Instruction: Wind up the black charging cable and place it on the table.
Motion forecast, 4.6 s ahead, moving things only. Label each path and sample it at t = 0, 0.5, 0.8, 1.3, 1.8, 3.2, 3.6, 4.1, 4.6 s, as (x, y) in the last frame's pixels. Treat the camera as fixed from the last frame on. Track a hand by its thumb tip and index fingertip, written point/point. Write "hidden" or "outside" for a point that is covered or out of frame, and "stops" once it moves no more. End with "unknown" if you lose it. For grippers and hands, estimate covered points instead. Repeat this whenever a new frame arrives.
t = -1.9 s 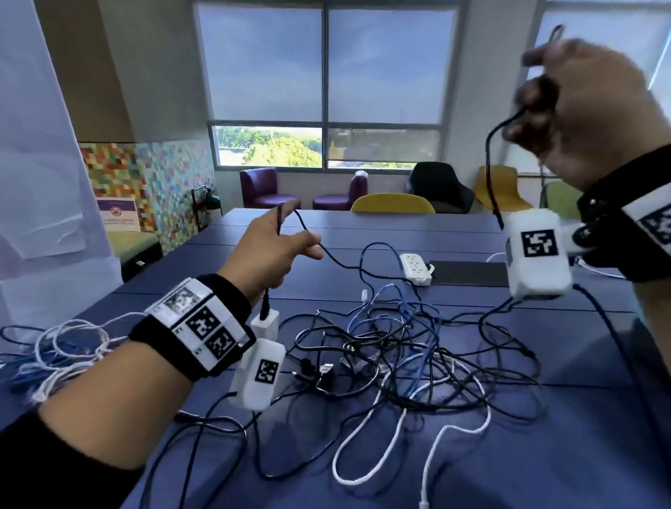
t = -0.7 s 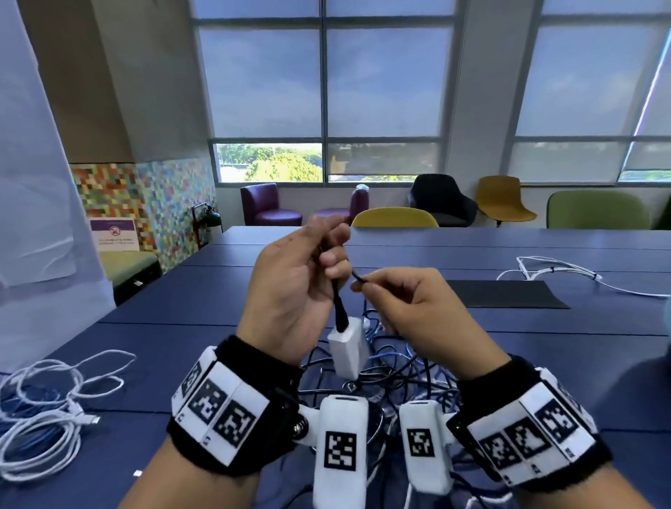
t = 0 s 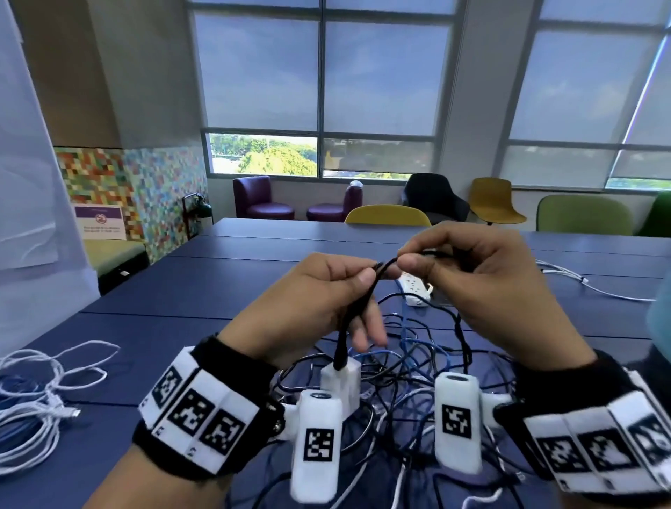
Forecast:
black charging cable with white adapter: (362, 296) (333, 281) (317, 272) (369, 302) (368, 288) (362, 298) (361, 277) (337, 283) (373, 289)
left hand: (371, 274)/(402, 280) (325, 212)/(354, 204) (311, 224)/(327, 217) (385, 288)/(417, 287) (372, 263)/(411, 278) (382, 277)/(406, 292) (347, 244)/(397, 242) (343, 238)/(351, 245) (383, 297)/(378, 306)
right hand: (399, 260)/(399, 264) (380, 288)/(360, 283) (355, 312)/(350, 329) (398, 289)/(406, 289) (402, 249)/(387, 235) (403, 258)/(397, 264) (398, 269)/(392, 291) (367, 338)/(373, 363) (401, 315)/(406, 323)

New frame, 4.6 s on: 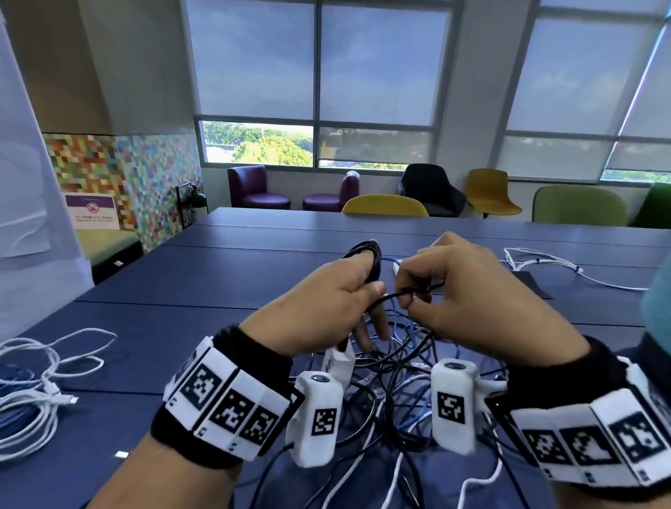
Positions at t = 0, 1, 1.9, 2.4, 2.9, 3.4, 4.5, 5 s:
black charging cable with white adapter: (372, 275) (359, 261) (340, 254) (373, 262) (391, 291) (375, 276) (346, 271) (320, 249)
left hand: (382, 283)/(378, 292) (344, 213)/(380, 221) (352, 255)/(346, 263) (393, 264)/(391, 289) (378, 231)/(365, 271) (352, 218)/(345, 254) (321, 221)/(325, 251) (274, 214)/(288, 234)
right hand: (401, 300)/(406, 308) (381, 281)/(359, 292) (373, 286)/(372, 305) (441, 215)/(431, 239) (406, 247)/(396, 238) (398, 233)/(370, 257) (419, 219)/(400, 224) (445, 245)/(379, 257)

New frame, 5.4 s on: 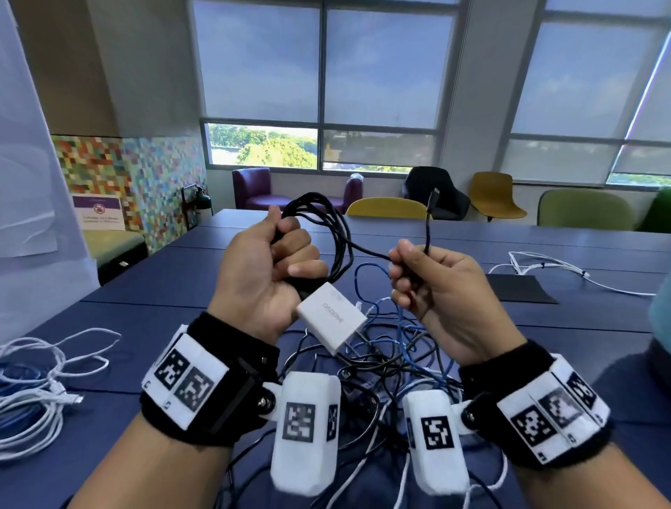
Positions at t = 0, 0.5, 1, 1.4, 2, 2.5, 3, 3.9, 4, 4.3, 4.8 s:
black charging cable with white adapter: (325, 244) (361, 264) (355, 263) (358, 262) (324, 261) (325, 265) (347, 281) (371, 289) (366, 289) (356, 295) (359, 301)
left hand: (282, 208)/(283, 228) (324, 213)/(328, 243) (313, 219)/(332, 254) (315, 222)/(334, 253) (287, 220)/(299, 244) (318, 215)/(340, 224) (366, 227)/(394, 252) (357, 237)/(371, 266) (357, 239)/(369, 273) (361, 246)/(364, 275) (363, 241)/(365, 297)
right hand: (399, 247)/(388, 261) (352, 291)/(346, 286) (358, 280)/(355, 259) (349, 276)/(363, 229) (350, 283)/(346, 285) (349, 282)/(345, 279) (353, 282)/(350, 274) (376, 272)/(365, 231) (383, 274)/(368, 226) (383, 281)/(363, 246) (388, 285)/(374, 296)

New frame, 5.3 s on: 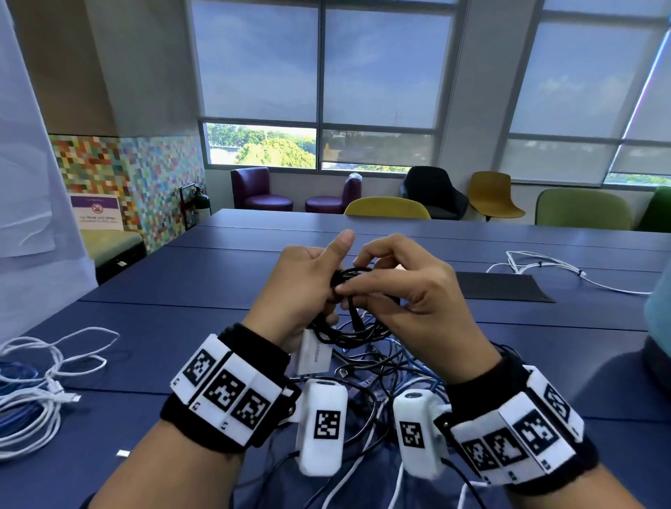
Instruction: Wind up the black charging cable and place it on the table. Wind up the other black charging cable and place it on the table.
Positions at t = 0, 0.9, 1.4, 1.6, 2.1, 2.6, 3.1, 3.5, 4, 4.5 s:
black charging cable with white adapter: (348, 313) (377, 288) (332, 278) (250, 282) outside outside outside outside stops
black charging cable: hidden hidden hidden (310, 388) (310, 388) (310, 388) (246, 389) (249, 371) (220, 273) (220, 238)
left hand: (353, 229)/(339, 280) (366, 278)/(365, 264) (313, 268)/(312, 263) (235, 266)/(236, 260) outside outside outside (44, 337)/(15, 314) (211, 314)/(203, 285) (269, 260)/(262, 246)
right hand: (351, 292)/(340, 282) (387, 255)/(389, 249) (382, 258)/(372, 246) (338, 292)/(331, 275) (257, 340)/(265, 334) (263, 362)/(277, 364) (263, 382)/(285, 379) (271, 353)/(283, 357) (287, 213)/(282, 218) (294, 131)/(282, 140)

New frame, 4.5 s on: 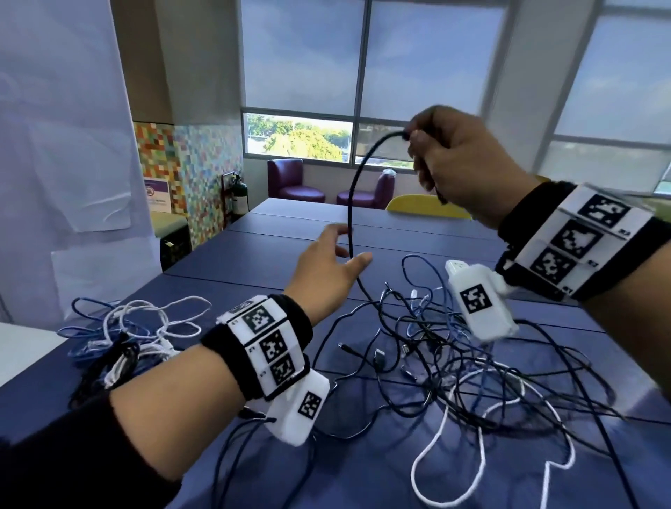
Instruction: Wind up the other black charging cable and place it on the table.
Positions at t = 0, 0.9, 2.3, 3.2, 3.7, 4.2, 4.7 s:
black charging cable: (351, 226) (430, 157) (471, 155) (450, 259) (470, 216) (486, 228) (465, 252)
left hand: (370, 248)/(358, 235) (406, 95)/(416, 111) (461, 231)/(456, 241) (393, 228)/(393, 234) (361, 144)/(370, 151) (427, 167)/(436, 172) (388, 211)/(395, 209)
right hand: (414, 133)/(404, 141) (499, 162)/(505, 166) (549, 83)/(534, 99) (487, 273)/(484, 250) (495, 294)/(492, 252) (483, 287)/(453, 282) (444, 303)/(446, 310)

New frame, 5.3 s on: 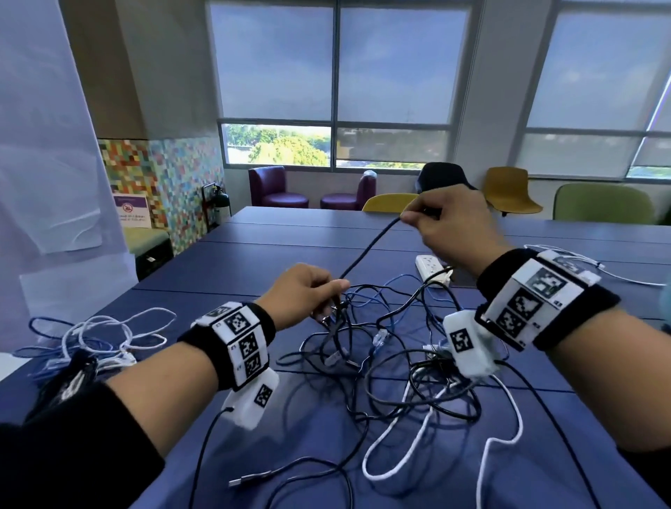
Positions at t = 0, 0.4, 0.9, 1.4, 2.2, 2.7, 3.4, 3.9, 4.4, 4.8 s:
black charging cable: (367, 252) (361, 245) (354, 257) (358, 280) (371, 254) (397, 251) (416, 248) (411, 251) (387, 258) (390, 265)
left hand: (347, 281)/(333, 303) (334, 246)/(347, 252) (310, 222)/(327, 240) (312, 235)/(327, 254) (306, 210)/(324, 225) (348, 216)/(364, 234) (373, 245)/(354, 218) (426, 233)/(408, 234) (377, 238)/(383, 253) (375, 243)/(377, 251)
right hand: (404, 212)/(401, 217) (451, 193)/(435, 198) (389, 217)/(395, 217) (408, 270)/(392, 273) (417, 252)/(422, 212) (411, 271)/(403, 264) (433, 216)/(435, 223) (433, 220)/(404, 217) (399, 238)/(395, 238) (404, 245)/(399, 258)

